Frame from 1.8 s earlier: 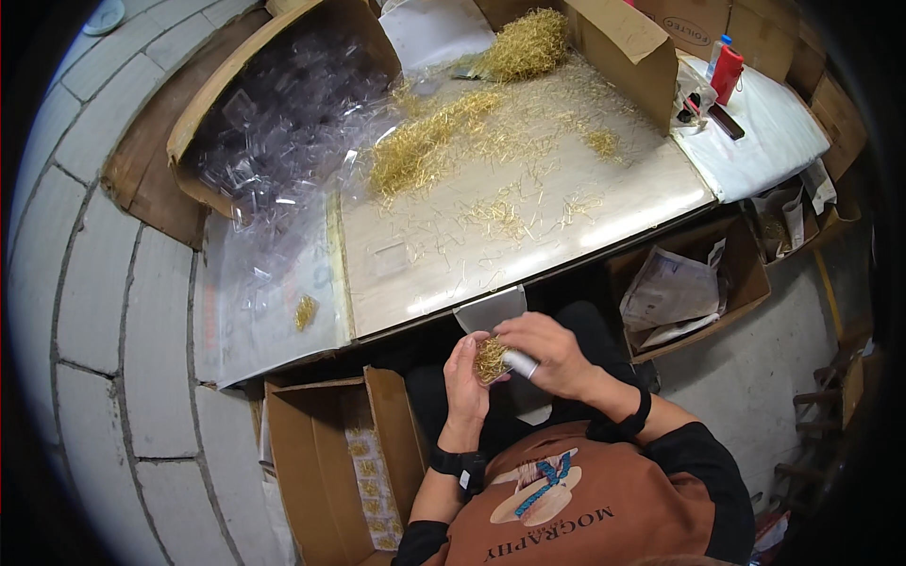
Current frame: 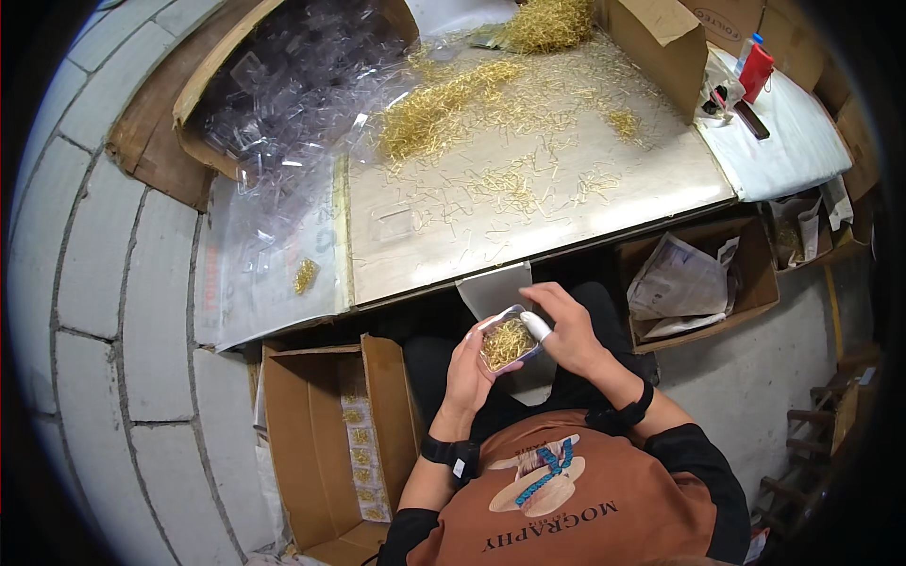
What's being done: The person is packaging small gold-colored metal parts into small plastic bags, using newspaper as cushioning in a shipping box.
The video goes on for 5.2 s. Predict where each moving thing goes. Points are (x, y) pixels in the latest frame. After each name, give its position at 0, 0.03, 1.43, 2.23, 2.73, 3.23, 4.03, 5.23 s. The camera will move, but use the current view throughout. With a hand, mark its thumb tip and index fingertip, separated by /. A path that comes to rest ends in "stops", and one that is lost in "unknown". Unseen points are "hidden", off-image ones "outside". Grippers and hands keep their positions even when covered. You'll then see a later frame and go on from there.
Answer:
clear plastic box of gold pins: (505, 341) (503, 341) (277, 295) stops
left hand: (481, 333)/(498, 318) (475, 330)/(496, 317) (378, 396)/(387, 399) (510, 558)/(503, 556) (520, 544)/(518, 544) (449, 410)/(450, 409) (657, 403)/(655, 393) (646, 378)/(639, 372)
right hand: (525, 318)/(522, 296) (526, 318)/(523, 289) (694, 432)/(688, 430) (704, 416)/(695, 419) (640, 375)/(631, 382) (646, 371)/(651, 359) unknown

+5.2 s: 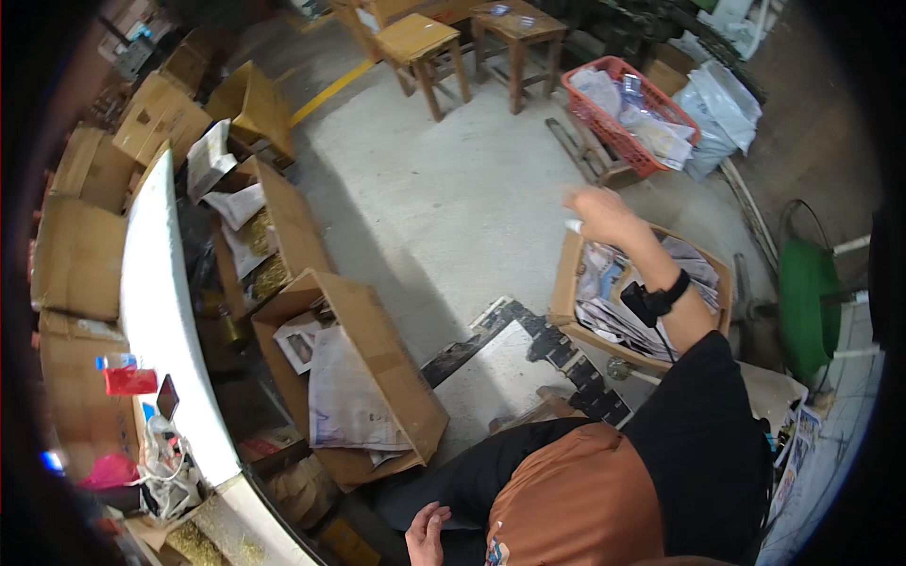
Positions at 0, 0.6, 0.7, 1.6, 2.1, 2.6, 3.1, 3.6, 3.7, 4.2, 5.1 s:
newspaper sheet with color photos: (644, 300) (654, 305) (645, 301) (643, 304) (587, 307) (454, 498) outside outside outside hidden outside
left hand: (436, 516)/(436, 505) (435, 507)/(432, 496) (432, 507)/(429, 497) (440, 502)/(437, 493) (443, 474)/(447, 465) (390, 531)/(377, 502) outside outside outside outside outside/(668, 564)
right hand: (580, 220)/(574, 210) (604, 313)/(602, 305) (589, 324)/(584, 319) (595, 320)/(596, 309) (539, 375)/(531, 367) outside outside outside (444, 565)/outside outside outside

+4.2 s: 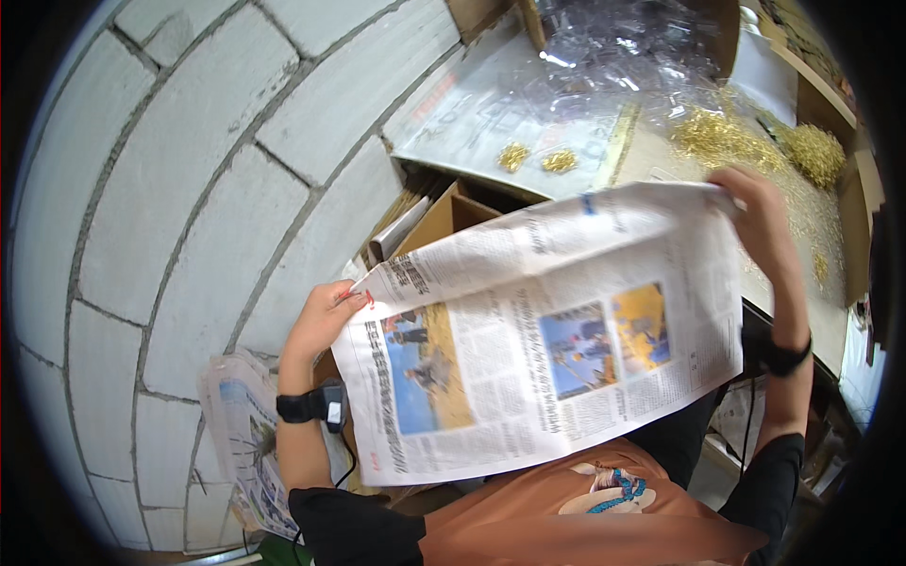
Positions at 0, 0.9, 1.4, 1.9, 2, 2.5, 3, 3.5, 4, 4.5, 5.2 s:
small clear plastic box: hidden (672, 189) (672, 189) (672, 189) (672, 189) (672, 189) (672, 189) (648, 206) (620, 365) (647, 367) (639, 372)
newspaper sheet with color photos: (538, 333) (443, 340) (469, 323) (476, 324) (474, 331) (477, 334) (672, 295) stops
small bunch of loose gold pins: (753, 241) (753, 241) (753, 241) (753, 241) (753, 241) (753, 241) (753, 241) (750, 234) (726, 230) (720, 323) (640, 369)
left hand: (363, 300)/(364, 306) (374, 369)/(373, 370) (468, 347)/(465, 318) (523, 346)/(519, 320) (522, 344)/(521, 320) (506, 316)/(503, 295) (630, 175)/(623, 174) (657, 193)/(650, 185) (614, 351)/(620, 348) (642, 339)/(652, 344) (632, 343)/(641, 363)
right hand: (725, 200)/(715, 186) (579, 275)/(558, 257) (618, 340)/(602, 322) (658, 376)/(651, 359) (653, 376)/(646, 356) (649, 390)/(648, 376) (788, 328)/(798, 313) (740, 260)/(760, 240) (707, 245)/(718, 216) (727, 341)/(730, 313) (675, 385)/(674, 361)

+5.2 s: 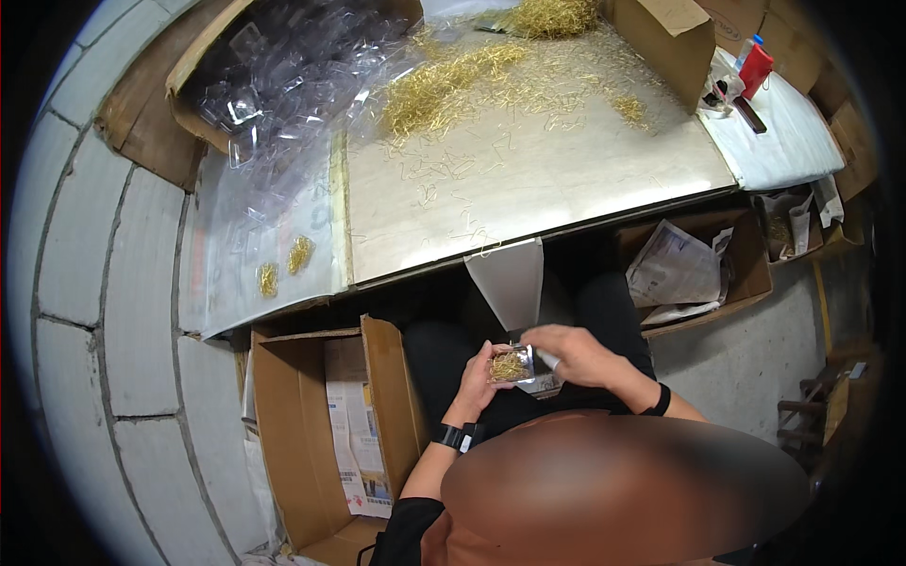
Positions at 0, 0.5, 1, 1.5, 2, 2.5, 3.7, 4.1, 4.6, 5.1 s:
small clear plastic box: (510, 365) (493, 366) (488, 351) (497, 368) (520, 350) (526, 348) (524, 362) (534, 348) (528, 341) (535, 337)
small bunch of loose gold pins: (505, 366) (488, 368) (485, 352) (494, 368) (515, 349) (524, 346) (527, 364) (541, 350) (532, 342) (540, 336)
left hand: (487, 343)/(511, 349) (477, 339)/(499, 340) (487, 369)/(484, 330) (473, 362)/(488, 355) (496, 330)/(512, 330) (501, 329)/(516, 326) (500, 327)/(524, 327) (514, 331)/(532, 322) (514, 331)/(522, 316) (525, 330)/(527, 315)
right hand: (546, 358)/(525, 342) (533, 382)/(503, 362) (525, 370)/(502, 343) (418, 228)/(404, 201) (495, 177)/(495, 148) (484, 264)/(468, 233) (539, 370)/(521, 336) (550, 367)/(539, 319) (551, 339)/(546, 296) (552, 331)/(553, 331)

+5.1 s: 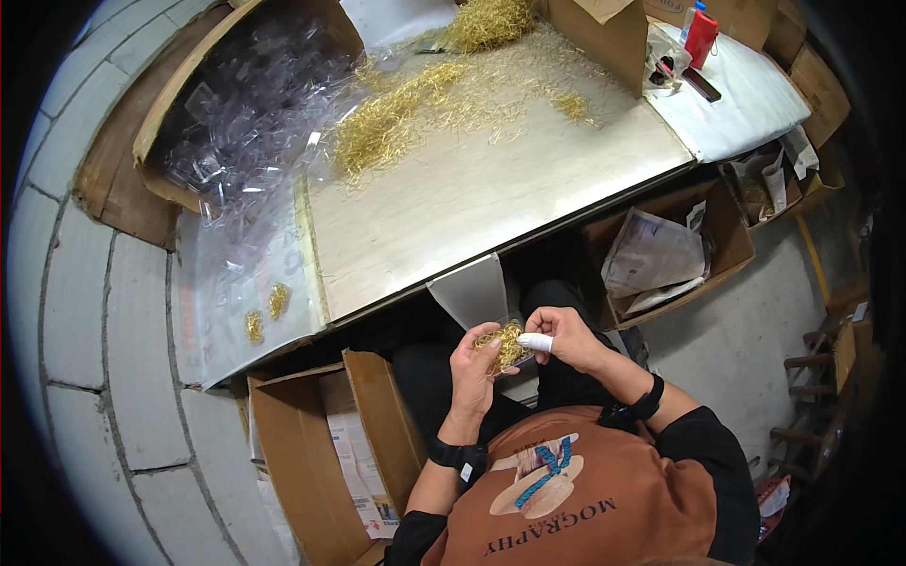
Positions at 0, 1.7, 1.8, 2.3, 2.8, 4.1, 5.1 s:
small clear plastic box: (508, 345) (508, 346) (511, 342) (504, 342) (508, 345) (486, 345) (442, 338)
small bunch of loose gold pins: (507, 345) (508, 346) (511, 342) (504, 342) (508, 345) (485, 345) (442, 338)
left hand: (496, 340)/(497, 326) (503, 345)/(498, 327) (507, 343)/(502, 325) (505, 340)/(501, 322) (508, 340)/(506, 323) (467, 328)/(483, 319) (411, 331)/(428, 320)
right hand: (524, 338)/(525, 337) (543, 344)/(542, 344) (544, 337)/(543, 336) (531, 337)/(517, 311) (536, 340)/(532, 320) (513, 369)/(491, 330) (469, 321)/(473, 317)

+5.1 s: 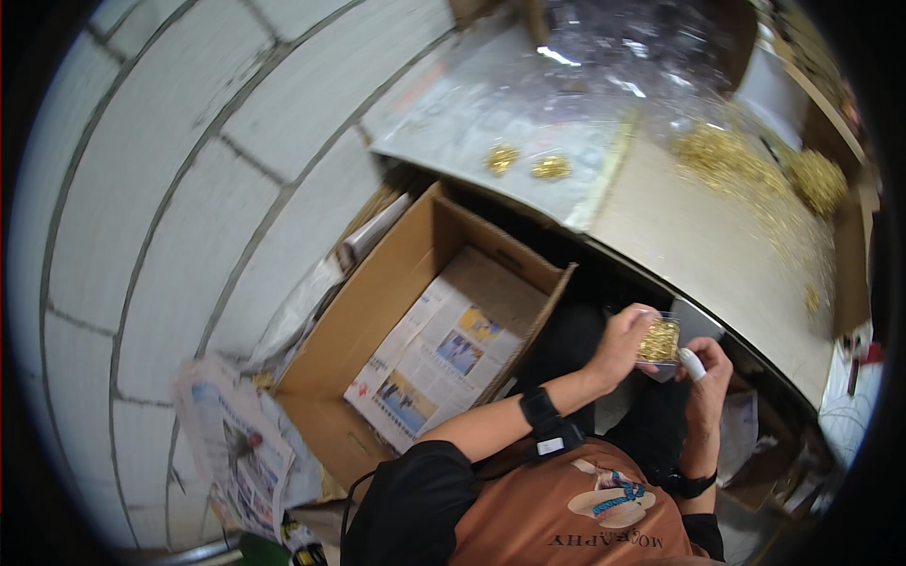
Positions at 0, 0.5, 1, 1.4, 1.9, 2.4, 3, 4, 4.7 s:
small clear plastic box: (657, 341) (647, 312) (579, 276) (571, 282) (591, 298) (598, 298) (610, 296) (503, 260) (483, 283)
small bunch of loose gold pins: (657, 341) (647, 312) (577, 275) (570, 282) (590, 297) (592, 297) (604, 293) (503, 260) (483, 283)
left hand: (649, 314)/(660, 319) (633, 287)/(641, 297) (566, 244)/(581, 248) (552, 256)/(570, 253) (581, 308)/(591, 274) (587, 281)/(600, 274) (598, 267)/(615, 270) (487, 240)/(500, 234) (469, 261)/(476, 259)
right hand: (684, 351)/(687, 352) (673, 325)/(672, 307) (659, 330)/(659, 299) (632, 307)/(620, 300) (618, 303)/(626, 298) (603, 341)/(607, 290) (613, 341)/(610, 297) (670, 353)/(670, 333) (657, 352)/(649, 332)

